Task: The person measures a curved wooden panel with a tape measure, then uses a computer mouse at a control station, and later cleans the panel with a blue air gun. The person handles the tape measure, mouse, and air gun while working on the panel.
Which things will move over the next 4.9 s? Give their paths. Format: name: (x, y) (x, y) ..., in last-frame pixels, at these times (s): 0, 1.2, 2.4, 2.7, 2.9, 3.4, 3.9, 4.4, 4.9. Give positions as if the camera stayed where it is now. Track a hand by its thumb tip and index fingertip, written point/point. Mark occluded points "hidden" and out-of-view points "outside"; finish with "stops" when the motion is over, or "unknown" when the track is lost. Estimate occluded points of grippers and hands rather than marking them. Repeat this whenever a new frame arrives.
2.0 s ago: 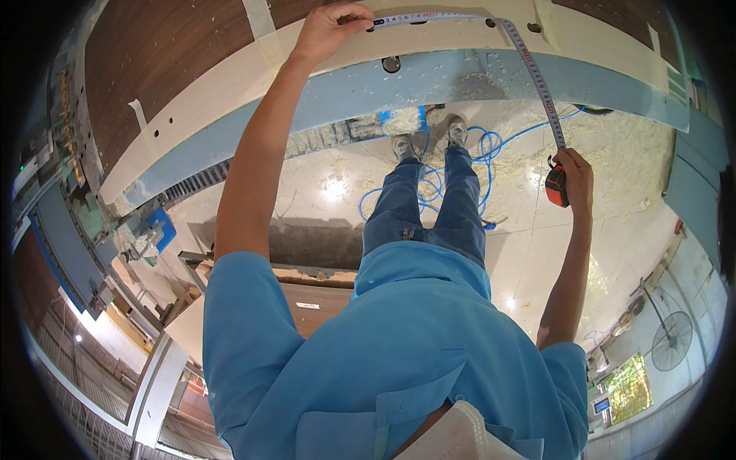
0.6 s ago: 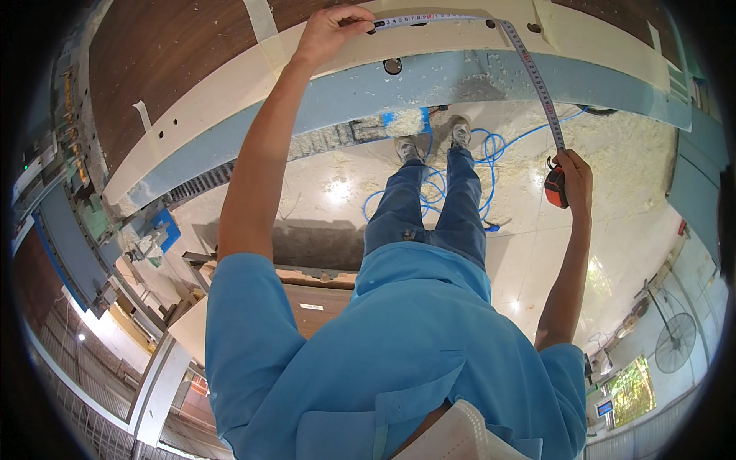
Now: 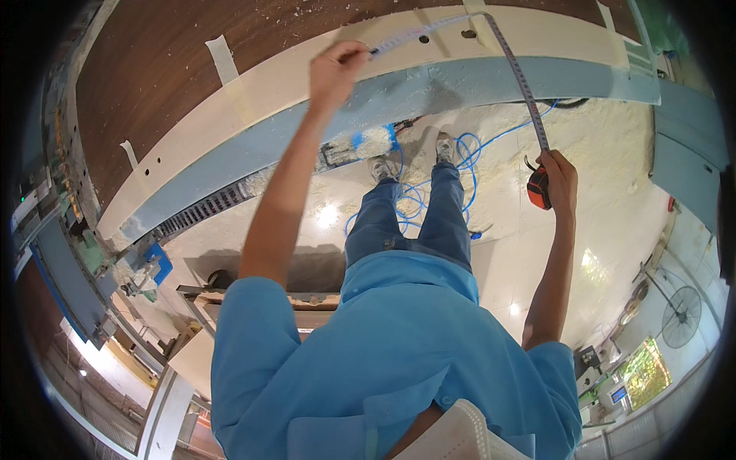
orange and black tape measure: (538, 189) (574, 43) (577, 44) (577, 44) (576, 44) (598, 93) (581, 163) (575, 171) (569, 173)
left hand: (367, 58)/(365, 53) (457, 63)/(447, 61) (459, 61)/(450, 59) (456, 62)/(448, 62) (456, 62)/(448, 61) (415, 48)/(408, 42) (407, 37)/(409, 32) stops
right hand: (545, 153)/(539, 164) (554, 18)/(557, 25) (558, 19)/(563, 29) (558, 20)/(561, 28) (558, 20)/(562, 28) (586, 65)/(586, 74) (581, 133)/(576, 143) (576, 140)/(571, 150) (572, 142)/(568, 152)

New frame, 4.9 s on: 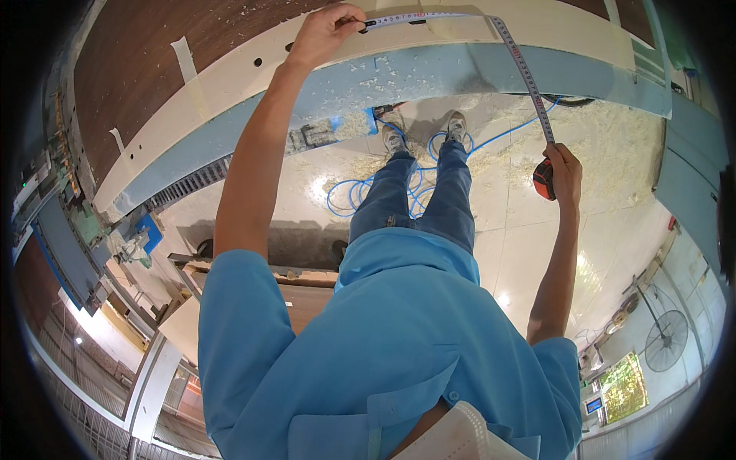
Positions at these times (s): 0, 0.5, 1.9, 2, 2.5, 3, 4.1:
orange and black tape measure: (544, 179) (541, 179) (568, 229) (577, 219) (585, 31) (576, 131) (270, 4)
masking tape strip: (437, 14) (437, 14) outside outside (638, 9) (567, 124) (192, 293)
masking tape strip: (613, 17) (613, 17) (613, 17) (613, 17) (593, 3) (554, 127) (213, 281)
masking tape strip: (186, 66) (186, 66) (186, 66) (186, 66) (186, 66) (186, 66) (230, 26)
left hand: (359, 26)/(361, 19) (361, 25)/(362, 18) (386, 11)/(377, 18) outside (589, 27)/(577, 20) (532, 130)/(528, 108) (252, 264)/(253, 269)
right hand: (551, 145)/(546, 156) (549, 146)/(543, 156) (579, 201)/(568, 205) (588, 193)/(578, 197) (590, 11)/(593, 7) (538, 107)/(529, 103) outside

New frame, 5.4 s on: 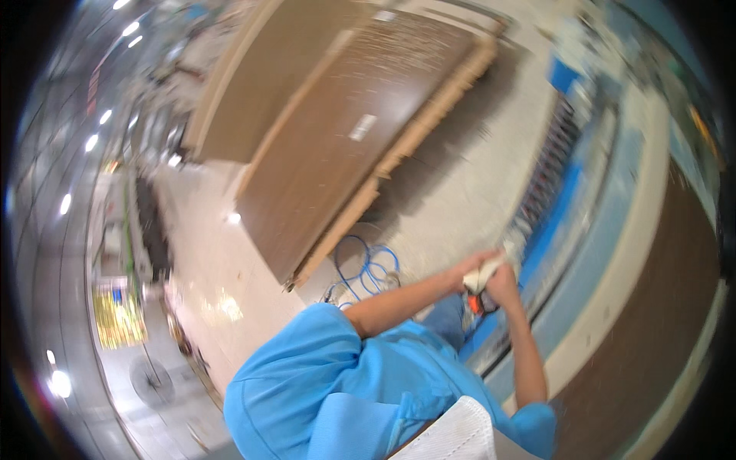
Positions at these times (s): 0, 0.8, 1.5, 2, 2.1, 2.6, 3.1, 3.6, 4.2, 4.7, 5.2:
orange and black tape measure: (480, 302) (417, 310) (351, 413) outside outside outside hidden hidden hidden hidden hidden
long beige wooden strip with holes: (615, 301) (615, 301) (615, 301) (503, 412) (499, 412) (488, 399) (417, 410) (329, 422) (329, 418) (343, 386) (424, 256)
masking tape strip: (480, 276) (417, 272) (451, 135) (470, 158) stops
masking tape strip: (480, 276) (407, 281) hidden hidden hidden hidden hidden hidden hidden hidden hidden
masking tape strip: (480, 276) (401, 285) hidden hidden hidden hidden hidden hidden hidden hidden hidden
masking tape strip: (480, 276) (401, 285) hidden hidden hidden hidden hidden hidden hidden hidden hidden
left hand: (494, 252)/(499, 257) (426, 266)/(433, 271) (433, 209)/(441, 195) (372, 281)/(380, 277) (341, 287)/(347, 284) (435, 410)/(439, 396) (421, 413)/(428, 411) (320, 424)/(335, 423) (315, 419)/(330, 418) (334, 381)/(348, 381) (427, 236)/(439, 240)
right hand: (489, 271)/(487, 267) (411, 283)/(416, 274) (366, 421)/(370, 420) outside outside outside (334, 449)/(330, 442) (327, 435)/(323, 426) (331, 428)/(328, 419) (349, 415)/(346, 405) (399, 370)/(396, 360)

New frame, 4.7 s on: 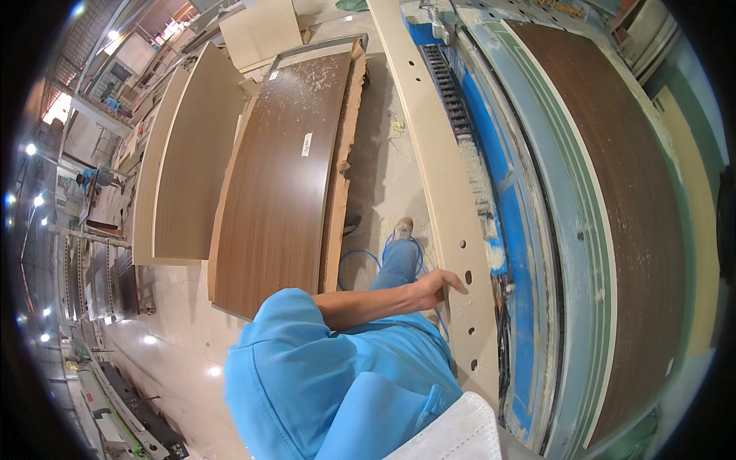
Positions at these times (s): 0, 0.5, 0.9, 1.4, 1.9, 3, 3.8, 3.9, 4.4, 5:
orange and black tape measure: hidden hidden hidden hidden (418, 19) (344, 25) (393, 107) (399, 108) (427, 212) (321, 383)
long beige wooden strip with holes: (469, 305) (425, 141) (413, 73) (394, 24) (356, 4) hidden hidden hidden hidden hidden
left hand: (461, 286)/(470, 279) (416, 127)/(424, 132) (409, 73)/(417, 78) (395, 37)/(401, 41) (361, 31)/(370, 36) (362, 71)/(365, 74) (408, 106)/(397, 113) (413, 115)/(399, 121) (444, 216)/(424, 225) (365, 446)/(367, 445)
right hand: (502, 342)/(488, 343) (493, 214)/(482, 221) (495, 137)/(487, 148) (490, 41)/(489, 56) (417, 13)/(418, 23) (337, 24)/(336, 30) (389, 126)/(393, 132) (401, 128)/(404, 135) (429, 194)/(431, 231) (324, 390)/(325, 384)

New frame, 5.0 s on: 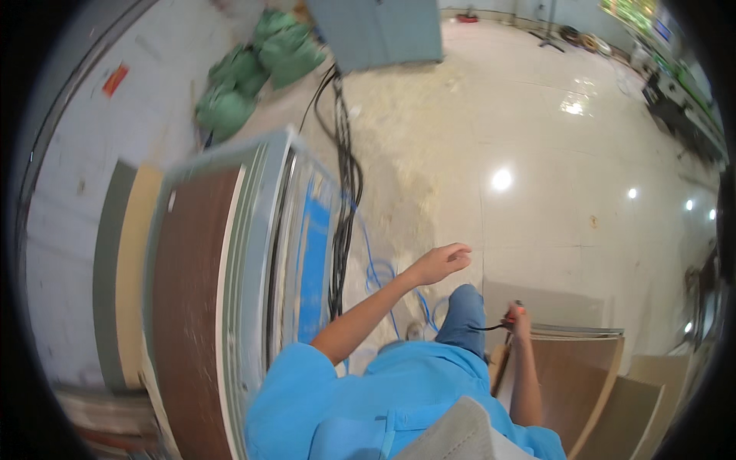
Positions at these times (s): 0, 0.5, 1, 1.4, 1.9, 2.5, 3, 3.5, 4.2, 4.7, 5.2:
orange and black tape measure: (514, 312) (521, 138) (486, 3) hidden hidden hidden hidden hidden hidden hidden hidden
blue air gun with hose: (479, 307) (479, 307) (479, 307) (479, 307) (479, 307) (479, 307) (479, 307) (477, 308) (403, 167) (319, 112) (266, 128)
left hand: (467, 266)/(467, 255) (413, 188)/(411, 196) (440, 129)/(445, 143) (434, 89)/(436, 95) (504, 117)/(507, 122) (490, 170)/(491, 179) (486, 265)/(490, 262) (478, 300)/(480, 296) (424, 202)/(417, 200) (327, 151)/(311, 150) (281, 195)/(271, 202)
right hand: (511, 304)/(510, 308) (516, 126)/(518, 136) (482, 4)/(487, 0) outside (449, 8)/(448, 6) (423, 112)/(423, 115) (450, 167)/(445, 171) (455, 167)/(452, 171) (418, 194)/(412, 211) (324, 129)/(332, 140) (272, 138)/(282, 143)

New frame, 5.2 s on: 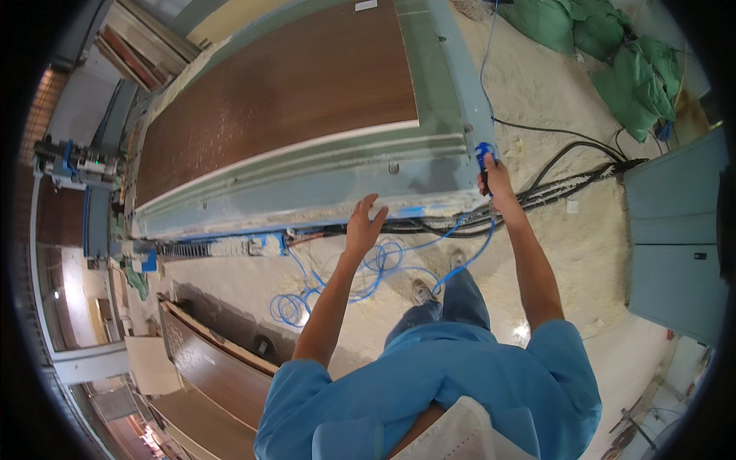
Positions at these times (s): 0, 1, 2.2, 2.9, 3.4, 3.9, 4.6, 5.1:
blue air gun with hose: (485, 159) (412, 12) (301, 177) (279, 131) (262, 92) (264, 94) (279, 112) (232, 184)
left hand: (386, 211)/(375, 196) (392, 103)/(380, 89) (313, 216)/(328, 217) (291, 158)/(309, 162) (276, 108)/(275, 119) (279, 112)/(277, 124) (298, 141)/(307, 143) (239, 247)/(243, 248)
right hand: (483, 155)/(481, 170) (415, 11)/(418, 21) (324, 166)/(338, 174) (292, 134)/(294, 147) (347, 17)/(360, 7) (371, 9)/(385, 3) (294, 120)/(290, 127) (263, 177)/(270, 189)

